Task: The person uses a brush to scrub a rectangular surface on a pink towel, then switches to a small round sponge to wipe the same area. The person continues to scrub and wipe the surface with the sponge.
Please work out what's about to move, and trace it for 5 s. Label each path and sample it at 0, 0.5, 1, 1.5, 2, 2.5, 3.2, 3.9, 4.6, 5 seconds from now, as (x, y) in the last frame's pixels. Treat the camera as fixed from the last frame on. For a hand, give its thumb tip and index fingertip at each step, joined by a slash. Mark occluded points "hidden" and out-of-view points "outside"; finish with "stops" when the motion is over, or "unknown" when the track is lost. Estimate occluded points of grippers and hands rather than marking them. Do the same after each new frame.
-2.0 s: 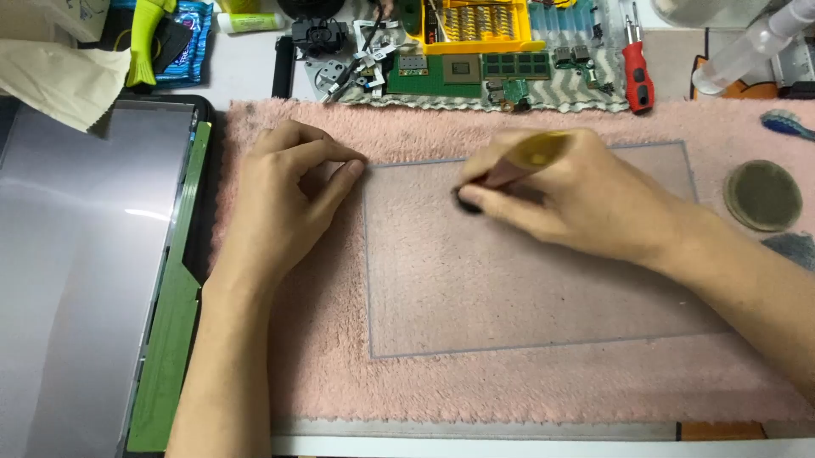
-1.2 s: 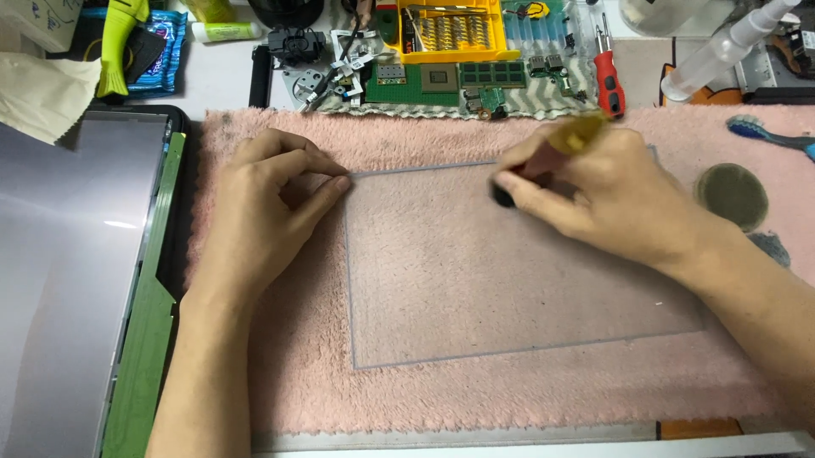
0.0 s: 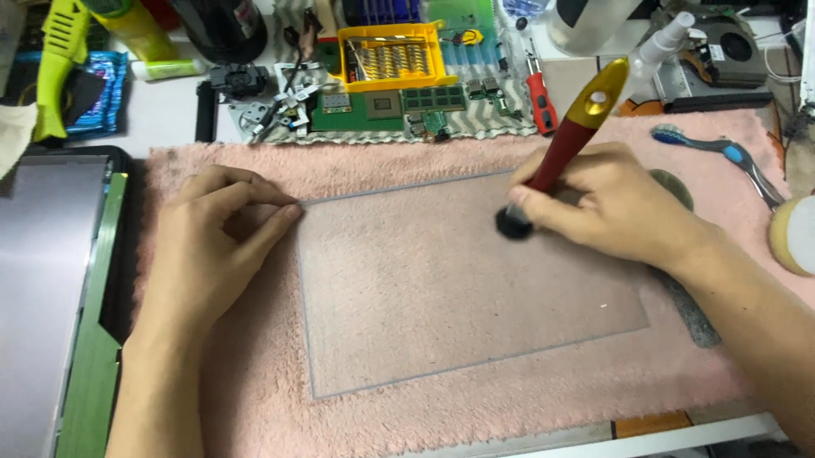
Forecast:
brush with red and gold handle: (563, 150) (559, 155) (579, 189) (648, 162) (647, 171) (684, 225) (641, 238) (567, 250) (507, 254) (469, 268)
right hand: (516, 202)/(512, 204) (509, 194)/(493, 191) (538, 227)/(520, 225) (609, 203)/(584, 200) (596, 198)/(579, 193) (638, 266)/(606, 259) (609, 279)/(580, 272) (533, 289)/(505, 280) (474, 288)/(452, 275) (431, 305)/(411, 301)

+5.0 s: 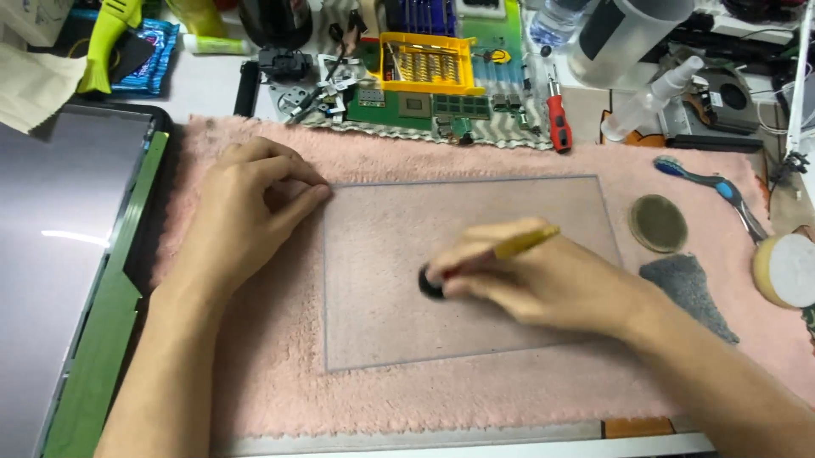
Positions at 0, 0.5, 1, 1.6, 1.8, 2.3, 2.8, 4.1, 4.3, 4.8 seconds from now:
brush with red and gold handle: (488, 258) (480, 249) (406, 219) (403, 324) (354, 364) (393, 349) (393, 294) (524, 342) (557, 272) (557, 310)
right hand: (449, 290)/(429, 284) (440, 292)/(425, 291) (375, 264)/(357, 248) (361, 367)/(347, 364) (318, 380)/(298, 366) (407, 365)/(376, 356) (398, 314)/(381, 301) (490, 352)/(467, 355) (516, 297)/(493, 293) (506, 323)/(489, 319)

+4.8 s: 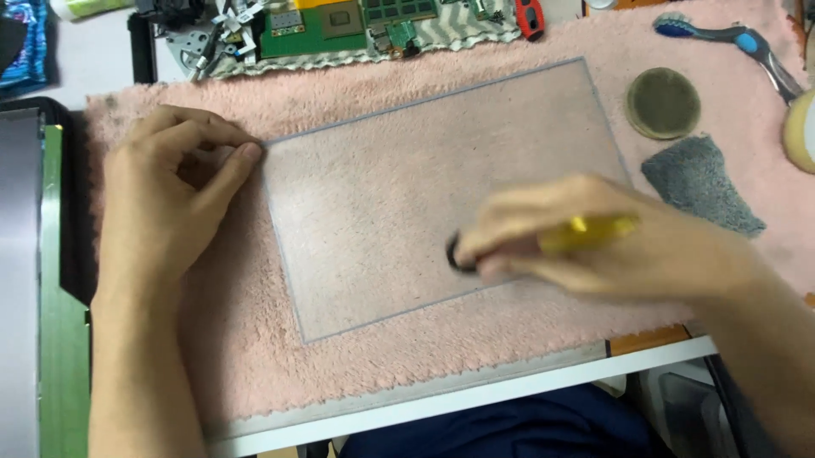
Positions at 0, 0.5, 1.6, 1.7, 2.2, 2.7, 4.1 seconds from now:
brush with red and gold handle: (541, 242) (662, 220) (742, 175) (705, 159) (686, 191) (700, 135) (655, 62)
right hand: (483, 267)/(466, 264) (600, 262)/(564, 260) (681, 219)/(648, 210) (647, 197)/(627, 188) (638, 223)/(603, 221) (652, 178)/(623, 184) (630, 105)/(596, 110)

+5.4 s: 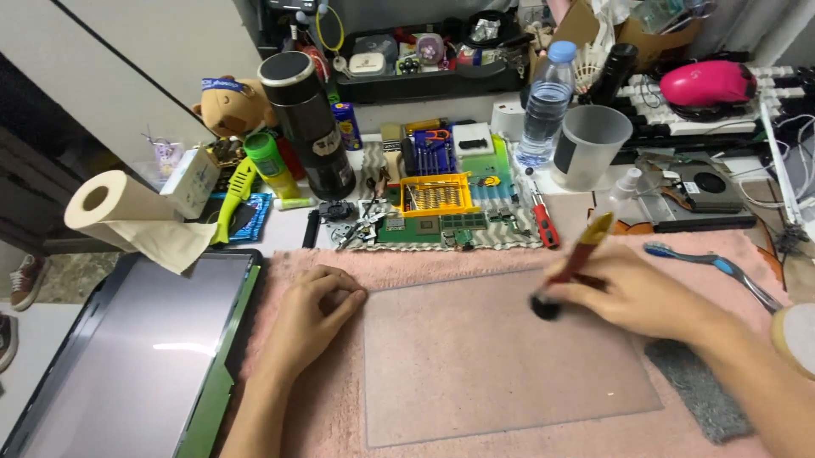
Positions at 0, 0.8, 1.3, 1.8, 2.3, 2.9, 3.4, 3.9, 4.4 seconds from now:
brush with red and gold handle: (574, 262) (596, 285) (598, 338) (623, 351) (562, 380) (558, 304) (544, 309) (550, 257) (509, 249)
right hand: (547, 293)/(536, 295) (580, 315)/(563, 316) (571, 363)/(554, 368) (595, 365)/(570, 361) (532, 399)/(511, 393) (534, 325)/(520, 317) (522, 340)/(508, 338) (520, 277)/(517, 289) (492, 267)/(481, 266)

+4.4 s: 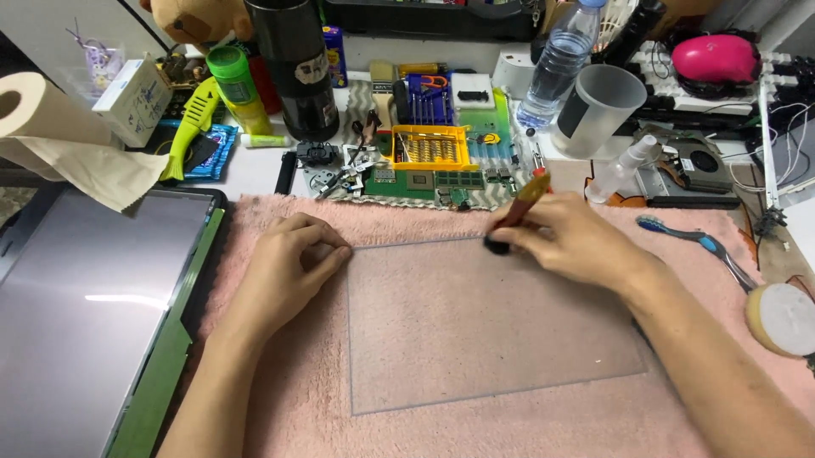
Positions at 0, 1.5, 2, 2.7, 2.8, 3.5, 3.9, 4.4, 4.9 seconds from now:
brush with red and gold handle: (516, 214) (502, 244) (540, 294) (554, 329) (524, 337) (502, 349) (482, 325) (488, 303) (484, 244)
right hand: (495, 232)/(482, 231) (462, 273)/(460, 270) (513, 334)/(494, 318) (526, 363)/(518, 356) (495, 360)/(475, 351) (466, 369)/(444, 356) (451, 351)/(435, 339) (465, 339)/(464, 341) (465, 269)/(475, 281)

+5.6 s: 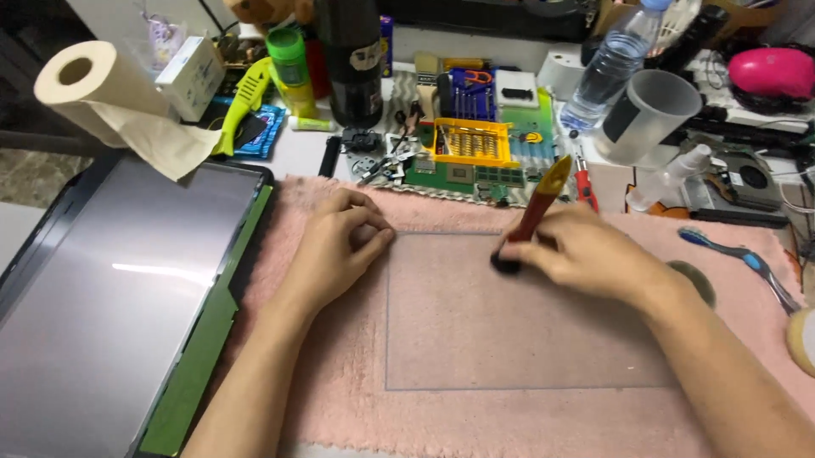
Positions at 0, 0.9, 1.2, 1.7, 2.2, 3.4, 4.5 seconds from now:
brush with red and gold handle: (532, 214) (467, 218) (501, 229) (487, 267) (498, 377) (456, 298) (404, 186)
left hand: (390, 236)/(387, 231) (389, 237)/(389, 232) (392, 234)/(388, 232) (393, 234)/(388, 235) (390, 235)/(387, 234) (380, 209)/(382, 232) (369, 189)/(383, 240)
right hand: (508, 252)/(505, 257) (441, 254)/(441, 257) (475, 267)/(471, 263) (456, 302)/(444, 293) (443, 388)/(440, 402) (415, 352)/(405, 347) (373, 220)/(390, 231)

